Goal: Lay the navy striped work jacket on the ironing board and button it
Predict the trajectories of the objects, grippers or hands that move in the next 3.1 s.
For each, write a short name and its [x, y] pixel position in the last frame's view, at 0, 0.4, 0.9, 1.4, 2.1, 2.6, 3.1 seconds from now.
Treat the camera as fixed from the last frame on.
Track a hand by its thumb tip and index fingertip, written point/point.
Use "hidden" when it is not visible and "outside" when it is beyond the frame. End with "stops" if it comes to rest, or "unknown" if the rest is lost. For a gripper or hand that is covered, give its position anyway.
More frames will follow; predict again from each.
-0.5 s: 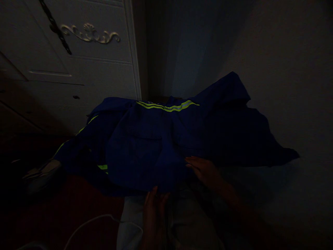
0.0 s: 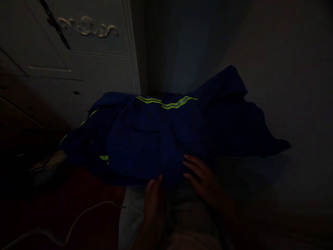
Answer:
left hand: [163, 174]/[162, 177] [163, 175]/[161, 184] [163, 171]/[161, 171] [166, 169]/[162, 170] [171, 166]/[166, 168] [168, 163]/[166, 168] [170, 164]/[168, 172]
right hand: [186, 174]/[181, 162] [176, 179]/[166, 168] [190, 160]/[189, 159] [191, 162]/[193, 166] [176, 174]/[171, 168] [181, 154]/[182, 154] [176, 159]/[177, 162]

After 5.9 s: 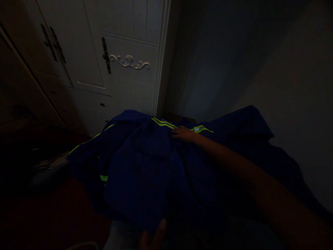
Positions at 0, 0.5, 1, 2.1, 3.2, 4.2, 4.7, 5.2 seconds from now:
right hand: [178, 138]/[172, 137] [184, 131]/[182, 128] [177, 224]/[175, 200] [186, 217]/[181, 209] [183, 216]/[179, 210] [178, 224]/[181, 199] [183, 208]/[179, 187] [182, 201]/[173, 182]

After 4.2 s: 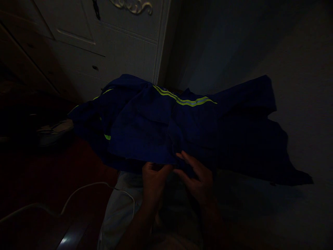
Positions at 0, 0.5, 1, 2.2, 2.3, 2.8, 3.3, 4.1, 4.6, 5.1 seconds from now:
left hand: [174, 163]/[170, 160] [172, 158]/[170, 156] [171, 156]/[170, 157] [171, 160]/[170, 158] [171, 160]/[170, 159] [171, 160]/[167, 161] [174, 160]/[175, 165] [174, 158]/[174, 163] [165, 160]/[167, 171] [170, 172]/[168, 172]
right hand: [176, 169]/[181, 150] [181, 158]/[180, 140] [180, 154]/[174, 139] [177, 162]/[169, 145] [177, 160]/[168, 146] [175, 157]/[171, 152] [177, 155]/[171, 150] [177, 152]/[176, 149] [172, 172]/[169, 162] [164, 158]/[169, 145]

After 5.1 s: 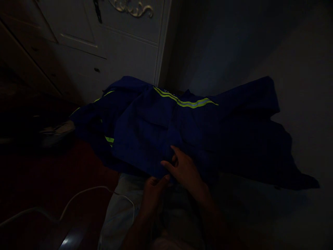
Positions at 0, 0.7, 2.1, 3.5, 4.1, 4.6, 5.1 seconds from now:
navy striped work jacket: [174, 133] [172, 134] [179, 135] [181, 130] stops
left hand: [171, 175]/[169, 175] [157, 158]/[153, 153] [151, 169]/[151, 169] [172, 141]/[176, 141] [178, 142]/[179, 142] [175, 143]/[179, 144] [179, 147]/[182, 143]
right hand: [165, 161]/[170, 147] [180, 165]/[182, 159] [187, 148]/[183, 146] [186, 144]/[188, 140] [184, 145]/[187, 140] [185, 144]/[185, 141] [184, 146]/[186, 136]

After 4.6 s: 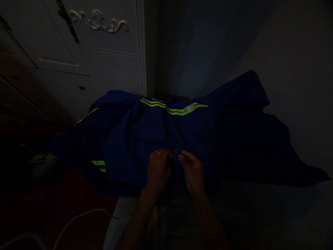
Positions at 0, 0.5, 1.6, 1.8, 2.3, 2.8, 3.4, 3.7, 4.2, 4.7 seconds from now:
right hand: [179, 155]/[179, 151] [179, 157]/[180, 145] [185, 154]/[184, 149] [182, 157]/[173, 153] stops

